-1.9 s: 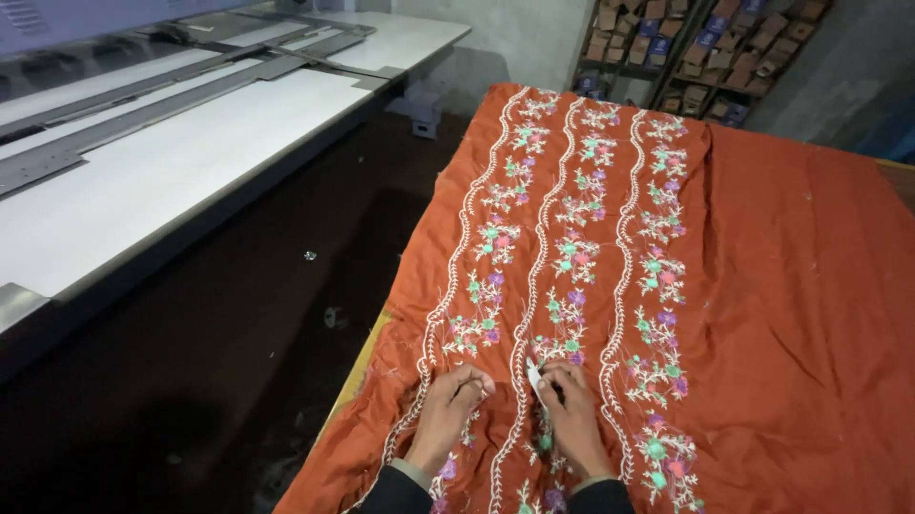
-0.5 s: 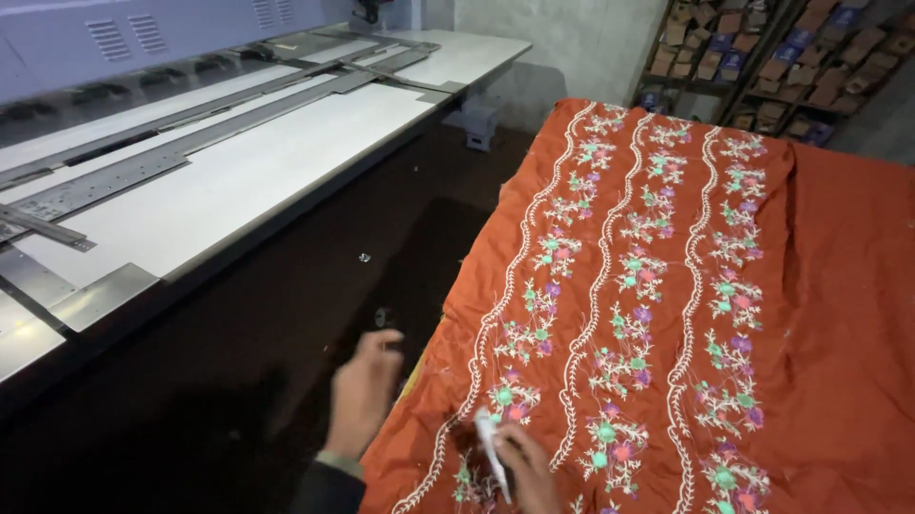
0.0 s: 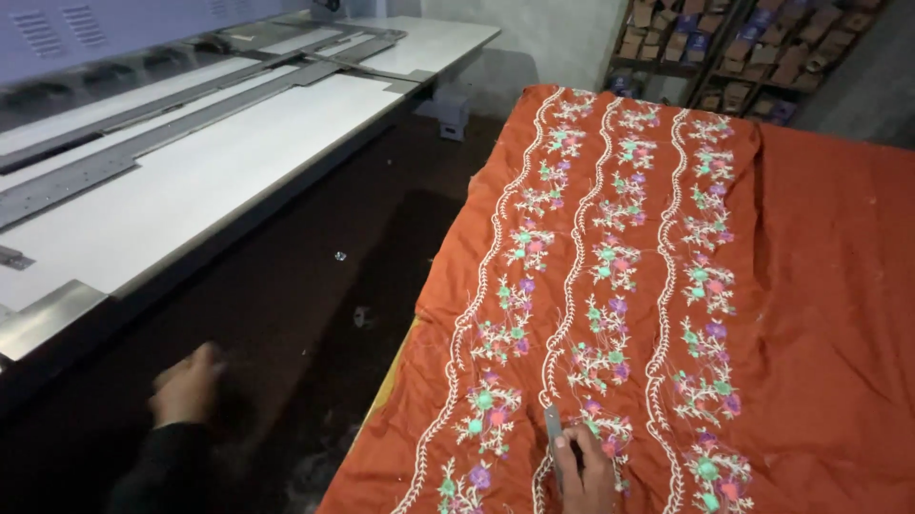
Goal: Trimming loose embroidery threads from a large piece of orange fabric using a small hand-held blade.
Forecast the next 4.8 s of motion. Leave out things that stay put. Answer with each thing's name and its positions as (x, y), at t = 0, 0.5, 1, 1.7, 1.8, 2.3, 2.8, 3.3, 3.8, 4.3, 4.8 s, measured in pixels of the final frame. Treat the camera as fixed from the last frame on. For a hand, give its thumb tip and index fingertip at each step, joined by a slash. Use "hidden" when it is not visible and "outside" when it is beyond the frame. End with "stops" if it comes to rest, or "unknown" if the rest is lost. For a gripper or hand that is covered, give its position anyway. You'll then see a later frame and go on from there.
orange embroidered fabric: (701, 303) (701, 303) (706, 299) (708, 291) (708, 289) (693, 278) (692, 277) (692, 279) (698, 279) stops
small metal blade: (556, 434) (555, 432) (559, 430) (476, 430) (486, 423) (471, 329) (520, 327) stops
left hand: (224, 371)/(214, 359) (355, 370)/(361, 372) (462, 353)/(461, 360) (455, 336)/(473, 337) (443, 331)/(463, 330) (450, 337)/(466, 344) (465, 338)/(481, 326) (464, 333)/(453, 341) (464, 323)/(465, 330) (474, 318)/(471, 321) (466, 316)/(467, 321)
right hand: (560, 436)/(558, 452) (561, 435)/(558, 450) (564, 433)/(562, 450) (480, 425)/(482, 428) (487, 413)/(491, 424) (477, 323)/(477, 339) (525, 322)/(513, 331) stops

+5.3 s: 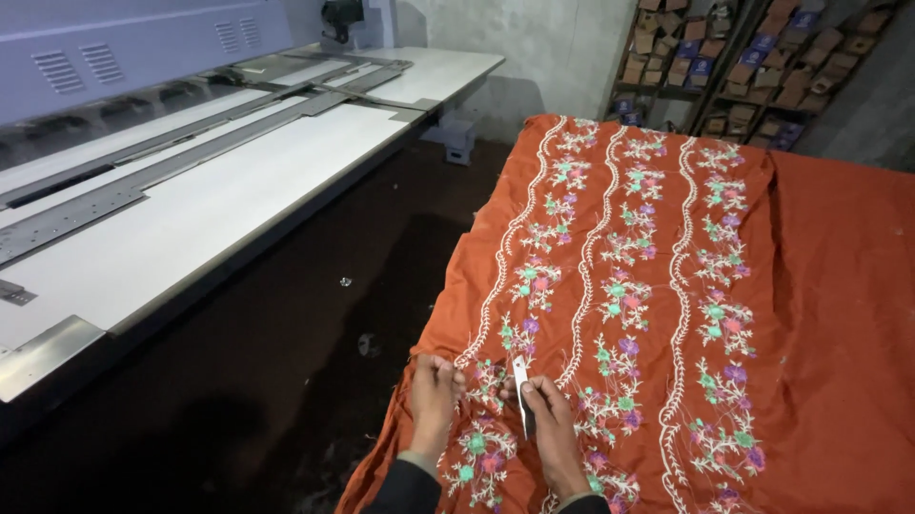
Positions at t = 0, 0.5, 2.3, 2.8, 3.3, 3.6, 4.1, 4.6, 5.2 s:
orange embroidered fabric: (718, 338) (712, 333) hidden outside outside stops
small metal blade: (522, 390) (509, 385) hidden hidden outside outside stops
left hand: (445, 367)/(449, 372) (440, 386)/(449, 389) unknown

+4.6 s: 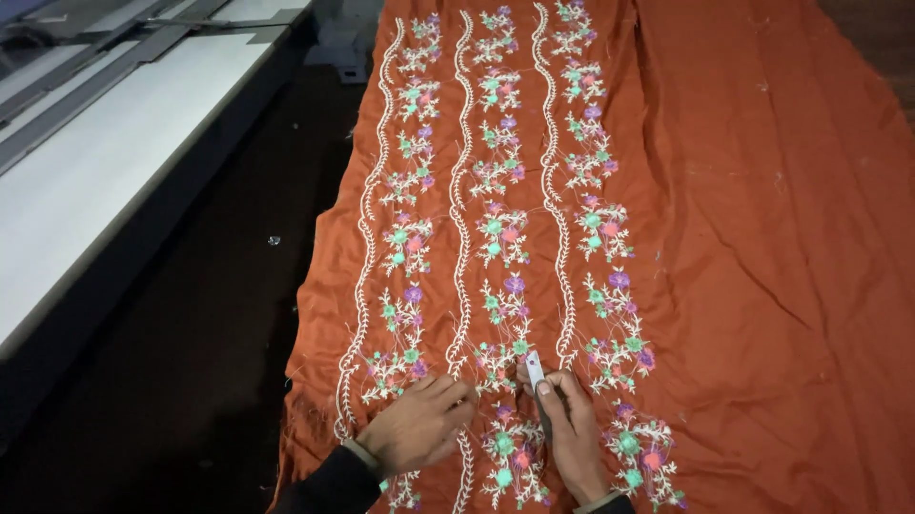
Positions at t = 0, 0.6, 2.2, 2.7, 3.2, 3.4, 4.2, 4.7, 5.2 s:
orange embroidered fabric: (603, 247) (603, 247) (605, 243) (596, 240) stops
small metal blade: (538, 383) (539, 381) (491, 463) (473, 353) (486, 325) (455, 311) (447, 319) (451, 355) (452, 365)
left hand: (464, 432)/(471, 414) (461, 430)/(460, 425) (419, 360)/(425, 377) (416, 334)/(434, 343) (416, 330)/(436, 341) (419, 332)/(437, 344) (406, 316)/(427, 325) (397, 314)/(417, 313) (418, 315)/(439, 319)
right hand: (541, 385)/(529, 392) (544, 380)/(532, 389) (502, 453)/(509, 471) (476, 347)/(483, 368) (487, 320)/(482, 336) (463, 310)/(466, 323) (461, 317)/(452, 322) (462, 357)/(466, 363) (451, 358)/(452, 370)

